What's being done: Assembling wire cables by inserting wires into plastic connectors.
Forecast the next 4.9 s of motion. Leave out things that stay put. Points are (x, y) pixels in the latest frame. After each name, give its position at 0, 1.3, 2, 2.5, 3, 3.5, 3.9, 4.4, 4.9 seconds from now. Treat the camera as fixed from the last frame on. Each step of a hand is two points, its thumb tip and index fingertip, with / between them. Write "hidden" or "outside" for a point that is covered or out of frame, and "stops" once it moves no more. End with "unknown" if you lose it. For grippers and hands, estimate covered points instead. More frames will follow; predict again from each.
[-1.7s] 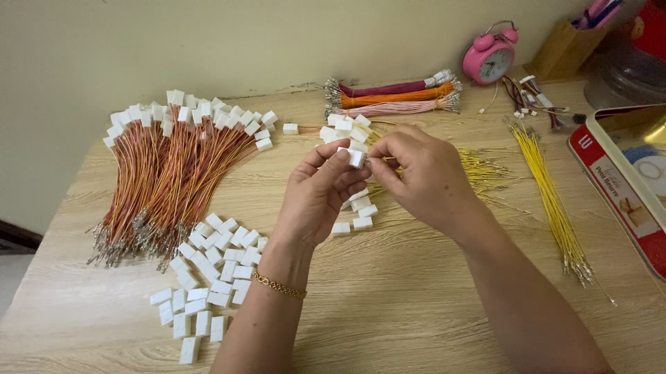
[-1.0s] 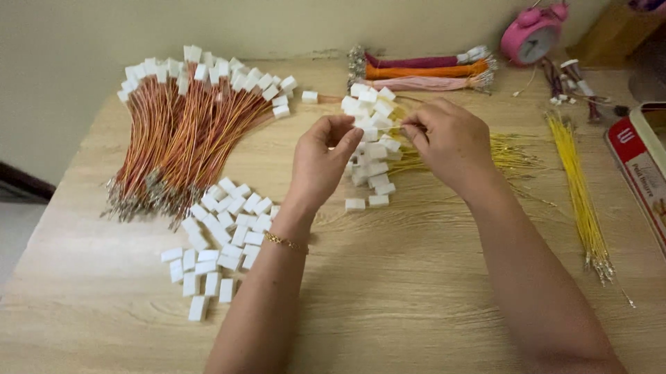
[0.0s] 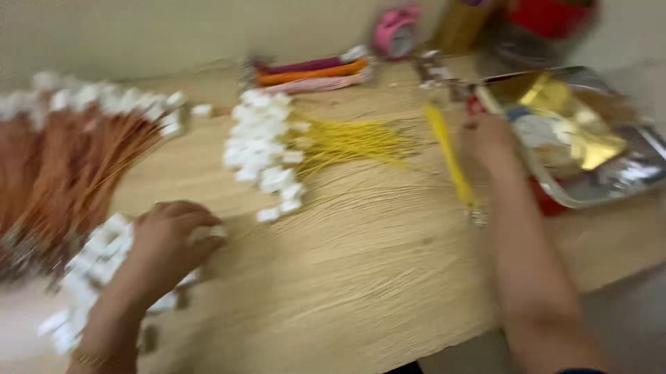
white plastic connector: (216, 232) (262, 143) (265, 144) (259, 143) (247, 140) (244, 136) (249, 139) (259, 144) (257, 144)
yellow wire with metal terminals: hidden hidden (469, 139) (403, 61) (300, 137) (308, 135) (299, 142) stops
left hand: (220, 241)/(219, 227) (257, 138)/(263, 126) (263, 139)/(270, 127) (245, 140)/(257, 126) (227, 137)/(245, 127) (231, 140)/(242, 120) (228, 134)/(250, 126) (235, 135)/(255, 132) (236, 135)/(257, 133)
right hand: (463, 132)/(464, 130) (455, 130)/(470, 132) (466, 102)/(469, 101) (423, 68)/(418, 61) (285, 141)/(287, 133) (289, 141)/(290, 132) (283, 142)/(287, 135) stops

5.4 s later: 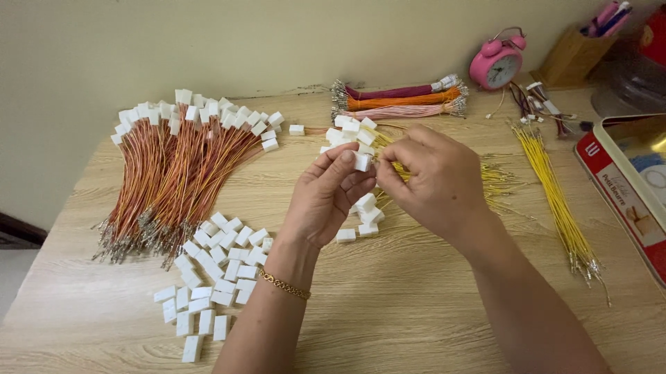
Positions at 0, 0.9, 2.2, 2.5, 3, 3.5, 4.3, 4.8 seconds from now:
white plastic connector: (361, 162) (359, 157) (364, 164) (360, 161) (354, 158) (355, 159) (334, 150) hidden
yellow wire with metal terminals: (395, 165) (393, 157) (396, 166) (393, 165) (388, 157) (383, 156) hidden hidden
left hand: (344, 154)/(357, 147) (344, 152)/(354, 145) (347, 154)/(359, 148) (344, 153)/(355, 146) (334, 148)/(350, 145) (339, 151)/(349, 146) (348, 151)/(333, 135) (283, 247)/(271, 227)
right hand: (381, 161)/(388, 159) (376, 159)/(381, 156) (376, 164)/(386, 161) (374, 162)/(382, 160) (371, 159)/(375, 153) (368, 157)/(375, 155) (448, 141)/(448, 140) (547, 165)/(565, 169)

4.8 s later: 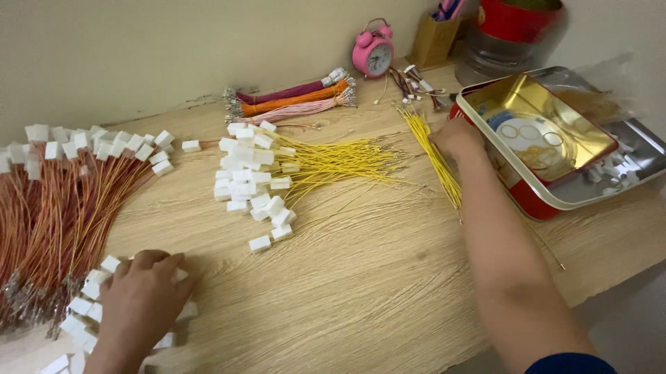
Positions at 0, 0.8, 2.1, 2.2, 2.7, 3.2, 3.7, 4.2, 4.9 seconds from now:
white plastic connector: hidden (160, 258) (227, 177) (225, 177) (230, 177) (235, 179) stops
left hand: (194, 277)/(178, 259) (180, 258)/(170, 247) (218, 177)/(226, 162) (213, 177)/(227, 160) (212, 179)/(230, 154) (213, 178)/(234, 159) (220, 178)/(243, 161) (220, 177)/(240, 158) (220, 180)/(236, 163)

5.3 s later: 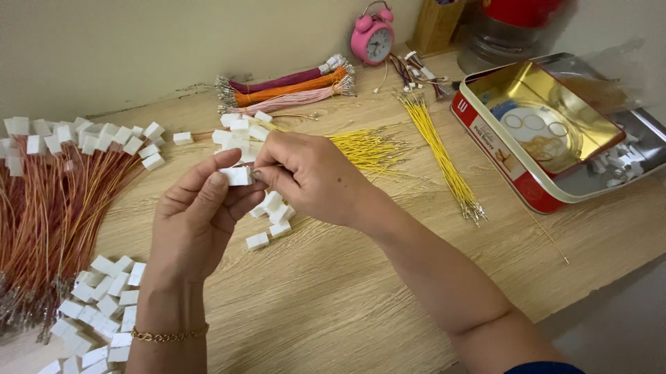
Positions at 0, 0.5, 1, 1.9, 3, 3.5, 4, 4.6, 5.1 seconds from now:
white plastic connector: (236, 177) (238, 150) hidden hidden hidden hidden hidden hidden hidden
white plastic connector: hidden hidden hidden (183, 303) (234, 159) (248, 162) (248, 163) (253, 164) (226, 157)
left hand: (218, 176)/(235, 156) (233, 151)/(236, 139) (196, 271)/(177, 239) (205, 323)/(195, 301) (212, 155)/(227, 147) (226, 159)/(236, 152) (226, 159)/(239, 151) (233, 160)/(241, 151) (247, 150)/(234, 145)
right hand: (258, 173)/(270, 171) (417, 115)/(432, 111) (426, 98)/(430, 103) unknown

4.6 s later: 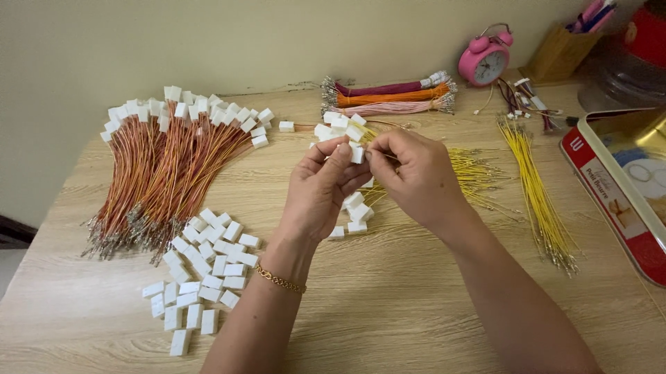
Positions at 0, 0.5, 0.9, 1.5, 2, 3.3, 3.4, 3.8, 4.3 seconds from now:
white plastic connector: (356, 154) (327, 144) hidden hidden hidden hidden hidden hidden hidden
white plastic connector: hidden hidden hidden hidden (256, 242) (342, 164) (337, 161) (343, 163) (344, 174)
yellow wire with metal terminals: hidden hidden hidden hidden hidden (385, 165) (389, 165) (394, 164) (389, 179)
left hand: (340, 147)/(348, 141) (347, 140)/(336, 134) (335, 175)/(319, 148) (268, 231)/(265, 212) (266, 251)/(255, 234) (335, 172)/(344, 145) (330, 168)/(336, 141) (330, 170)/(338, 157) (328, 167)/(347, 158)
right hand: (371, 155)/(376, 151) (547, 165)/(548, 165) (597, 222)/(601, 229) (549, 201)/(568, 197) (522, 145)/(520, 137) (373, 161)/(376, 151) (377, 161)/(379, 153) (379, 158)/(383, 149) (374, 174)/(381, 169)

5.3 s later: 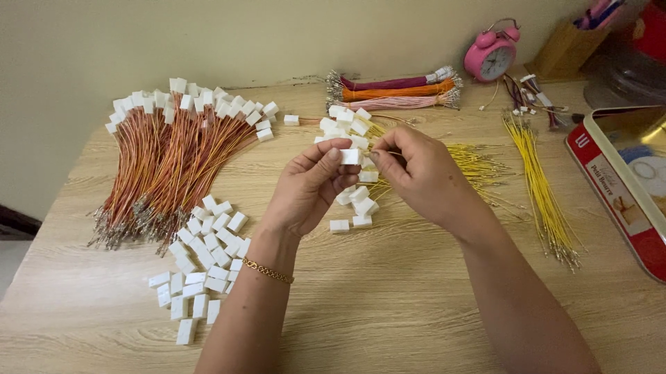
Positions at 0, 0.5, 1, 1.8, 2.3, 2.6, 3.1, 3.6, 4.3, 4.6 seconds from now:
white plastic connector: hidden hidden hidden hidden hidden (245, 242) (341, 143) (348, 147) (353, 150) (357, 151)
yellow wire with metal terminals: hidden hidden hidden hidden hidden hidden (420, 134) (404, 147) (397, 150) (396, 151)
left hand: (332, 151)/(346, 143) (337, 151)/(350, 145) (338, 150)/(349, 143) (312, 178)/(307, 162) (254, 238)/(252, 233) (252, 245)/(247, 240) (336, 141)/(344, 129) (334, 139)/(350, 142) (338, 141)/(354, 139) (341, 141)/(357, 141)
right hand: (375, 155)/(379, 157) (371, 155)/(373, 155) (371, 153)/(375, 154) (527, 155)/(547, 154) (570, 125)/(576, 120) unknown

